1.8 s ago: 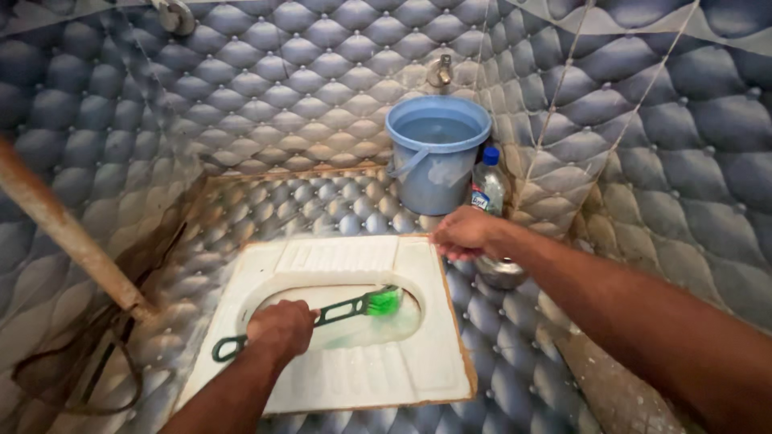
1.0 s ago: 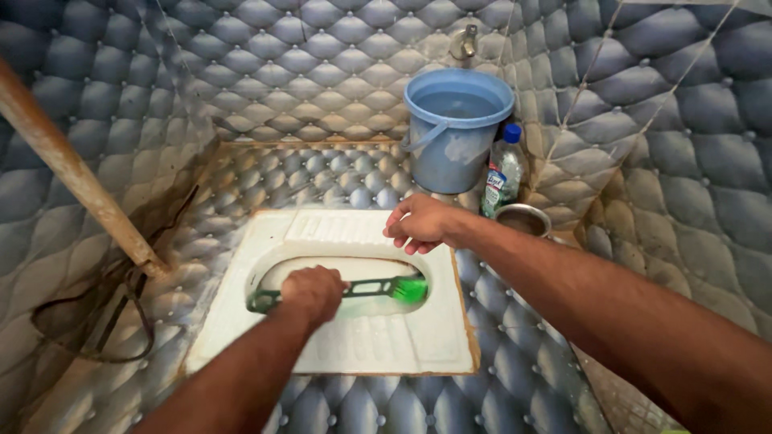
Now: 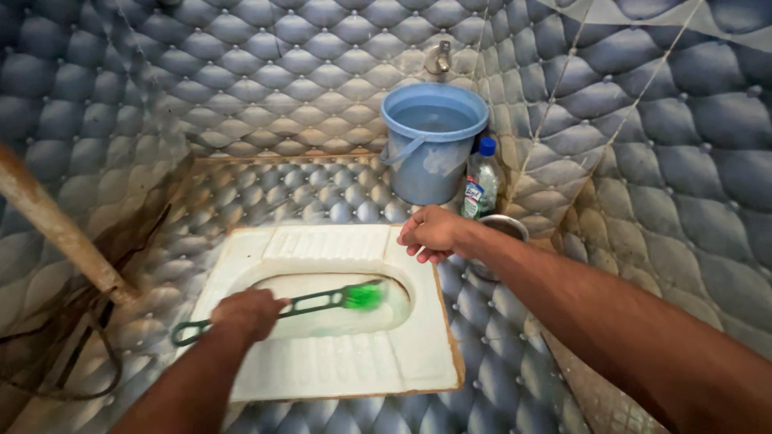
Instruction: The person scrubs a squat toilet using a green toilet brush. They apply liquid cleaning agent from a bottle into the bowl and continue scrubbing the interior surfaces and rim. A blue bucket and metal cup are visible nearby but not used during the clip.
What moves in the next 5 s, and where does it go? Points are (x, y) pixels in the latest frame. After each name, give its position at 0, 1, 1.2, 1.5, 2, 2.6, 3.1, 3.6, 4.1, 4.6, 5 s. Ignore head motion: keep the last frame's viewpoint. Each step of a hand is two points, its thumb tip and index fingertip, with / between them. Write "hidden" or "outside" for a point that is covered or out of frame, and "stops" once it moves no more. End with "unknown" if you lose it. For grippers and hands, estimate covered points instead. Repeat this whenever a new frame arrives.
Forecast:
green toilet brush: (287, 307) (253, 322) (284, 315) (290, 321) (277, 313) (311, 312) (245, 323) (290, 318) (281, 319) (249, 317) (318, 325)
left hand: (288, 300)/(268, 308) (254, 314)/(237, 326) (287, 306)/(266, 317) (294, 311)/(269, 322) (278, 302)/(254, 320) (310, 304)/(288, 316) (248, 310)/(229, 324) (291, 309)/(273, 325) (287, 310)/(268, 326) (254, 313)/(234, 323) (320, 317)/(300, 326)
right hand: (400, 241)/(405, 242) (405, 234)/(409, 236) (406, 234)/(410, 236) (411, 235)/(413, 237) (410, 236)/(413, 236) (412, 235)/(414, 236) (415, 233)/(416, 235) stops

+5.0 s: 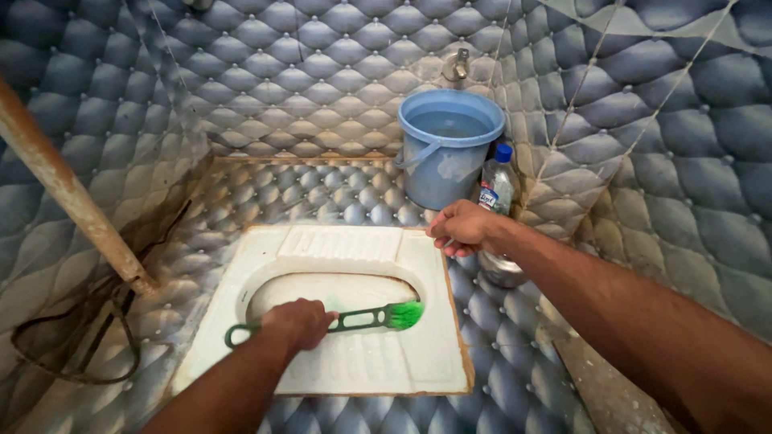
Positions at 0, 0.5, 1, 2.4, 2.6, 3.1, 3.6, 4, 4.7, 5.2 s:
green toilet brush: (330, 323) (307, 324) (282, 309) (305, 309) (317, 309) (240, 322) (314, 324) (360, 313) (436, 288) (386, 322)
left hand: (333, 316)/(312, 323) (311, 319)/(289, 332) (286, 300)/(263, 313) (314, 303)/(292, 313) (321, 303)/(302, 314) (240, 313)/(223, 326) (313, 318)/(307, 328) (364, 300)/(356, 322) (302, 257)/(283, 272) (248, 236)/(240, 262)
right hand: (431, 233)/(432, 235) (441, 235)/(440, 237) (438, 237)/(439, 239) (439, 233)/(440, 237) (441, 236)/(440, 238) (440, 236)/(440, 237) (363, 313)/(375, 322) (367, 306)/(368, 338) (473, 283)/(483, 284) (414, 316)/(438, 315)

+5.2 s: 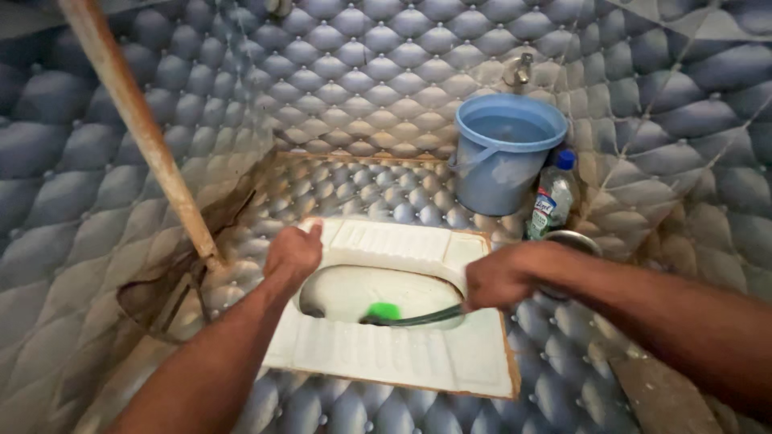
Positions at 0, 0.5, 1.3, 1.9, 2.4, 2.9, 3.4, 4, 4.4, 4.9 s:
green toilet brush: (444, 315) (376, 308) (354, 300) (350, 308) (344, 273) (355, 271) (362, 280) (343, 305) (352, 298) (340, 294)
left hand: (320, 223)/(311, 246) (280, 209)/(282, 233) (278, 209)/(278, 234) (276, 207)/(276, 232) (280, 207)/(283, 231) (273, 210)/(277, 232) (274, 213)/(279, 234) (291, 218)/(289, 242) (298, 221)/(293, 245) (324, 275)/(309, 268)
right hand: (472, 311)/(497, 313) (383, 304)/(391, 312) (361, 293)/(358, 294) (365, 312)/(363, 322) (348, 265)/(338, 266) (365, 277)/(362, 280) (375, 281)/(369, 283) (354, 303)/(350, 309) (365, 297)/(358, 303) (348, 293)/(340, 296)

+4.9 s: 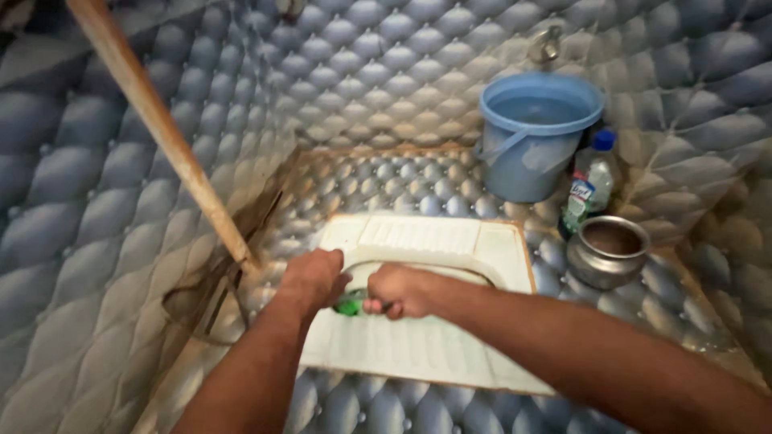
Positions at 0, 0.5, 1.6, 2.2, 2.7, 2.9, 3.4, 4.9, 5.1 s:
green toilet brush: (365, 299) (371, 292) (388, 305) (453, 300) (479, 307) (516, 298) (413, 305) (380, 287) (383, 285)
left hand: (348, 280)/(334, 273) (333, 289)/(330, 281) (305, 266)/(302, 252) (307, 271)/(303, 255) (301, 273)/(300, 257) (293, 277)/(289, 265) (295, 275)/(293, 258) (290, 275)/(287, 261) (288, 276)/(286, 260)
right hand: (374, 298)/(366, 301) (379, 291)/(373, 298) (397, 304)/(392, 312) (481, 307)/(455, 293) (528, 320)/(500, 303) (567, 304)/(549, 297) (429, 296)/(456, 305) (391, 280)/(387, 288) (392, 280)/(391, 289)

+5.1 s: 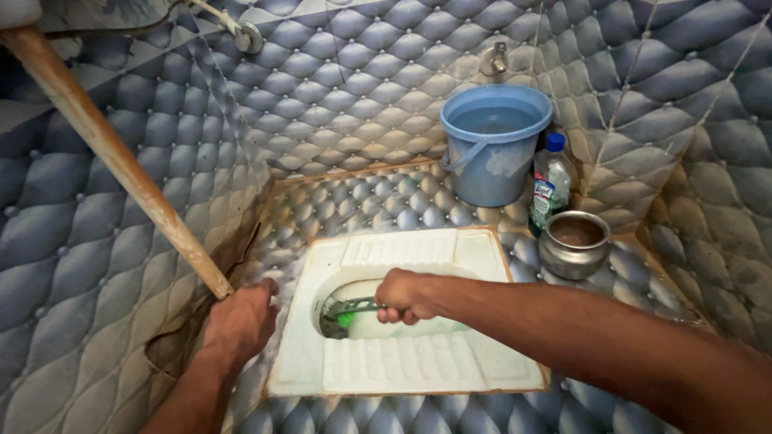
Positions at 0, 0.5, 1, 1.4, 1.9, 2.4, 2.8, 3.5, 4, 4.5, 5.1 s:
green toilet brush: (372, 305) (436, 314) (405, 271) (415, 269) (403, 269) (412, 271) (430, 268) (451, 265) (453, 259) (430, 261) (425, 265)
left hand: (274, 309)/(271, 293) (266, 305)/(266, 291) (268, 305)/(265, 291) (263, 307)/(259, 292) (262, 307)/(257, 291) (258, 308)/(254, 295) (261, 308)/(255, 297) (257, 307)/(252, 297) (255, 307)/(251, 295) (258, 307)/(253, 295) (260, 303)/(257, 289)
right hand: (380, 299)/(379, 308) (467, 328)/(459, 319) (446, 279)/(416, 266) (463, 274)/(428, 259) (445, 281)/(421, 265) (457, 289)/(434, 271) (494, 282)/(453, 264) (513, 269)/(474, 258) (519, 265)/(479, 253) (500, 272)/(455, 258) (489, 273)/(449, 258)

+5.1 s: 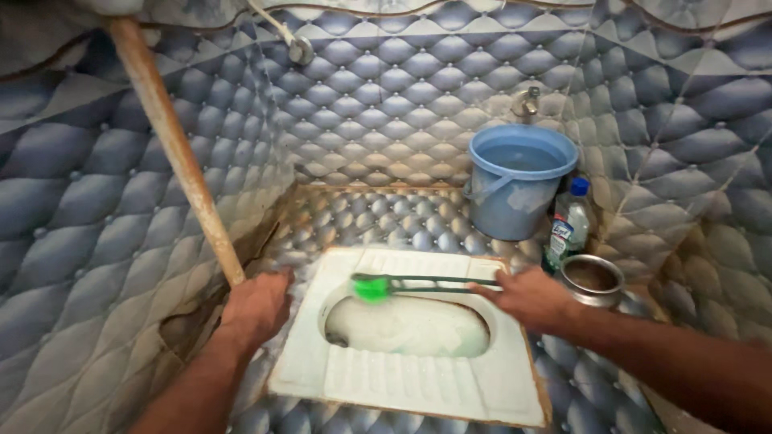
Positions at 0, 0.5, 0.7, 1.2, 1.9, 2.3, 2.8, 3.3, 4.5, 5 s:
green toilet brush: (446, 285) (421, 287) (457, 298) (421, 334) (430, 315) (405, 289) (437, 273) (506, 277) (420, 317) (399, 295)
left hand: (285, 297)/(284, 284) (284, 299)/(281, 287) (284, 298)/(283, 287) (309, 307)/(305, 295) (449, 323)/(449, 315) (432, 262)/(419, 291) (457, 252)/(448, 267) (523, 255)/(519, 267) (444, 328)/(426, 325) (409, 273)/(411, 281)
right hand: (509, 301)/(471, 281) (463, 293)/(440, 280) (508, 302)/(475, 290) (446, 345)/(440, 334) (441, 309)/(448, 321) (466, 240)/(476, 256) (522, 222)/(533, 245) (543, 219)/(554, 242) (532, 249)/(535, 264) (489, 245)/(492, 264)

